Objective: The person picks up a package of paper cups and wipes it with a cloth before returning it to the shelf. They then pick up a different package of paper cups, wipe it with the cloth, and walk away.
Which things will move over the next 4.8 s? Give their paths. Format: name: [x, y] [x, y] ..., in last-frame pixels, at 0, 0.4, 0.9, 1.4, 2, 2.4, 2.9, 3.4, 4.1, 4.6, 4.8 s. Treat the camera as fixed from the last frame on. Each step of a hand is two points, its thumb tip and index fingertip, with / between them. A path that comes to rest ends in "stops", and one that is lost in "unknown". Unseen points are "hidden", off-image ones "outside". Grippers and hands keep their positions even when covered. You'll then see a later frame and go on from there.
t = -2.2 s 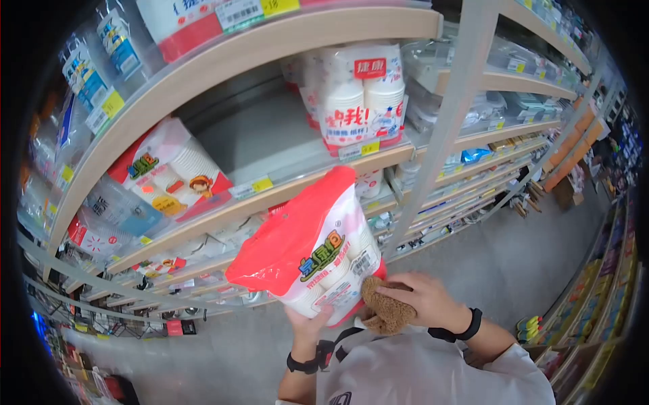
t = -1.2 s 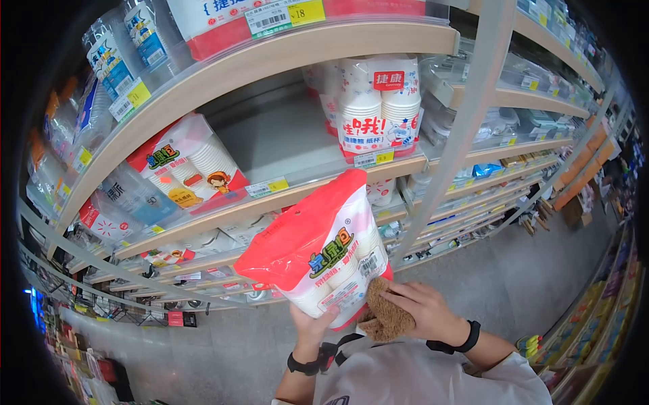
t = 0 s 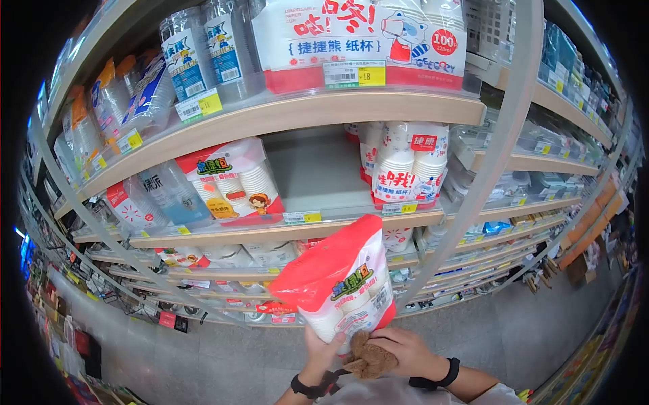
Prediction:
red and white pack of paper cups: [340, 283] [373, 286] [359, 284] [334, 299] [357, 310] [397, 333] [402, 335] [362, 320] [369, 295] [391, 290] [393, 292]
brown cloth: [369, 357] [452, 286] [404, 326] [407, 307] [436, 328] [458, 324] [456, 325] [403, 339] [395, 315] [427, 308] [426, 317]
left hand: [343, 332]/[323, 308] [362, 338]/[347, 303] [362, 337]/[343, 306] [335, 344]/[317, 319] [355, 356]/[331, 329] [393, 374]/[369, 346] [404, 383]/[379, 354] [340, 367]/[331, 328] [347, 335]/[340, 301] [369, 335]/[358, 300] [370, 335]/[357, 300]
right hand: [377, 361]/[373, 339] [429, 305]/[455, 272] [395, 340]/[418, 313] [422, 307]/[433, 288] [446, 320]/[449, 311] [470, 322]/[479, 307] [436, 352]/[451, 332] [393, 340]/[408, 302] [379, 309]/[408, 279] [410, 304]/[439, 268] [409, 317]/[432, 275]

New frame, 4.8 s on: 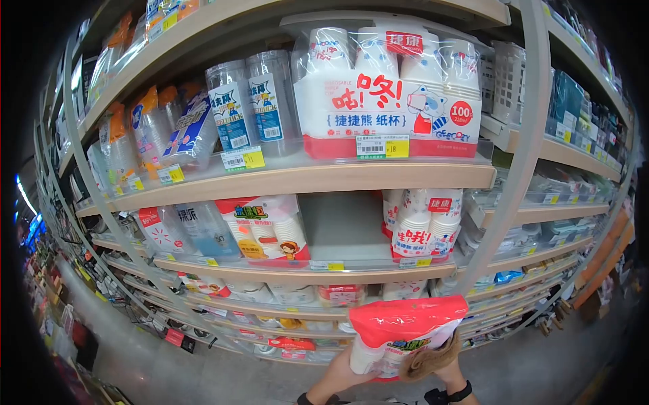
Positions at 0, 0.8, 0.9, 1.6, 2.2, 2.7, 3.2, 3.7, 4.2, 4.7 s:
red and white pack of paper cups: [404, 336] [399, 340] [396, 336] [387, 318] [355, 318] [383, 336] [367, 353] [364, 343] [389, 342] [392, 356]
brown cloth: [431, 359] [440, 351] [442, 344] [415, 346] [426, 335] [440, 329] [411, 361] [418, 348] [456, 323] [444, 344]
left hand: [379, 373]/[370, 341] [381, 380]/[383, 351] [384, 378]/[383, 349] [389, 361]/[376, 331] [365, 364]/[349, 334] [368, 370]/[355, 339] [355, 377]/[341, 348] [353, 373]/[337, 346] [369, 374]/[356, 345] [364, 373]/[364, 348]
right hand: [416, 359]/[439, 322] [421, 351]/[453, 315] [422, 346]/[455, 311] [399, 345]/[417, 321] [417, 344]/[422, 330] [427, 340]/[438, 314] [388, 373]/[399, 333] [404, 350]/[419, 327] [467, 324]/[455, 310] [439, 348]/[451, 316]

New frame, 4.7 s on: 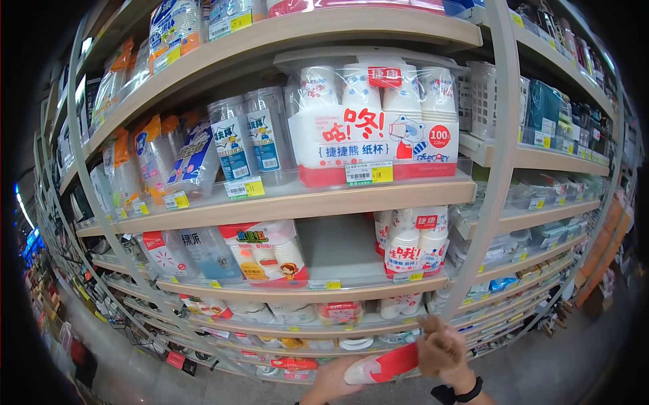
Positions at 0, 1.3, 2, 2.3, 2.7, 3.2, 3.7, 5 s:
red and white pack of paper cups: [390, 364] [379, 372] [384, 368] [380, 359] [369, 337] [389, 341] [382, 342] [359, 323]
brown cloth: [438, 348] [407, 373] [417, 366] [459, 336] [442, 335] [426, 356] [421, 356] [389, 370]
left hand: [365, 382]/[363, 358] [366, 386]/[363, 364] [370, 382]/[367, 358] [360, 383]/[352, 360] [359, 371]/[348, 349] [373, 380]/[363, 347] [366, 390]/[362, 357] [372, 378]/[356, 352]
right hand: [434, 352]/[443, 322] [398, 369]/[412, 358] [407, 357]/[423, 351] [462, 334]/[458, 322] [437, 335]/[435, 319] [407, 358]/[428, 327] [400, 362]/[421, 330] [376, 375]/[392, 344]

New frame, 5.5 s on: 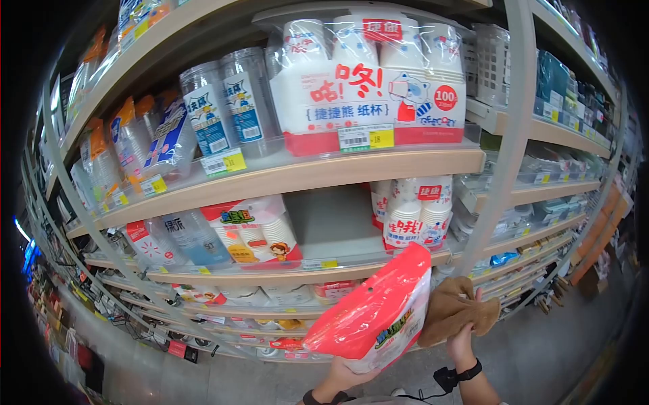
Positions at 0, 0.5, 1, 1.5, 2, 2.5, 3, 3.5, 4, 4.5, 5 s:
red and white pack of paper cups: [377, 316] [394, 330] [400, 317] [402, 321] [368, 322] [346, 336] [378, 338] [408, 340] [394, 323] [410, 314] [398, 315]
brown cloth: [456, 312] [437, 346] [433, 345] [438, 360] [398, 376] [398, 377] [474, 322] [447, 347] [445, 325] [429, 337] [418, 340]
left hand: [379, 373]/[367, 338] [374, 383]/[370, 341] [382, 354]/[351, 324] [381, 354]/[351, 320] [367, 367]/[343, 346] [372, 384]/[355, 352] [388, 378]/[386, 345] [390, 374]/[388, 344] [389, 358]/[370, 331] [412, 357]/[389, 336] [407, 358]/[378, 343]
right hand: [439, 316]/[457, 294] [421, 347]/[427, 316] [414, 347]/[432, 315] [419, 359]/[424, 328] [375, 396]/[373, 361] [392, 397]/[382, 358] [474, 333]/[475, 318] [425, 355]/[444, 319] [422, 335]/[453, 301] [422, 345]/[442, 316] [406, 349]/[425, 318]

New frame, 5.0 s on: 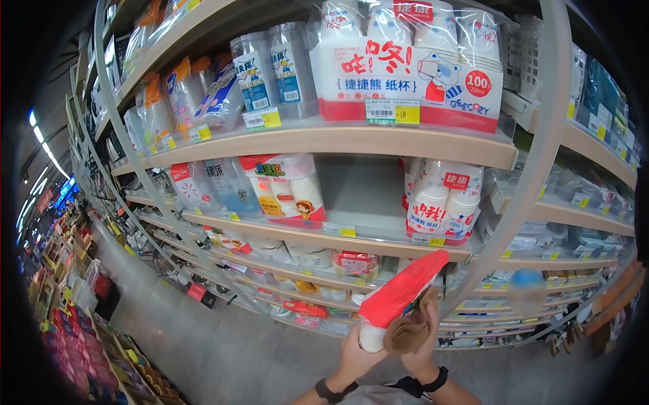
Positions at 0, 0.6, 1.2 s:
left hand: [392, 345]/[371, 321] [384, 339]/[358, 312] [370, 354]/[356, 317]
right hand: [395, 335]/[423, 310] [394, 334]/[410, 313] [313, 344]/[312, 317]

